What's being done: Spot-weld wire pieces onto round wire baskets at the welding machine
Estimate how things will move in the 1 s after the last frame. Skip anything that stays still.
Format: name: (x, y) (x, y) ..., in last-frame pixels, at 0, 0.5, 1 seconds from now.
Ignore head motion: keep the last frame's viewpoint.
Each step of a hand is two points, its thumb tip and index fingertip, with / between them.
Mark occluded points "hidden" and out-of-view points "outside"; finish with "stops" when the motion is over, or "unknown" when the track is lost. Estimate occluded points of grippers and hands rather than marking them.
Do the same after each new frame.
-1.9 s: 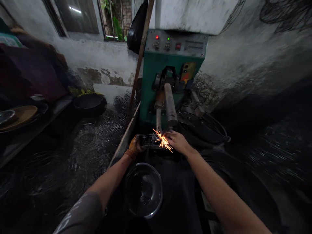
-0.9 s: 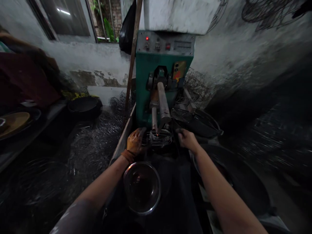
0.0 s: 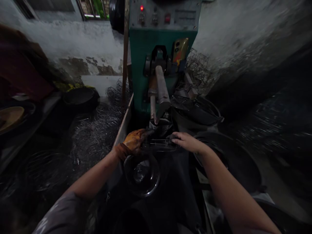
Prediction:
left hand: (150, 152)/(155, 134) (156, 147)/(154, 145) (155, 146)/(152, 144)
right hand: (172, 140)/(168, 140) (167, 141)/(165, 142) (165, 140)/(163, 141)

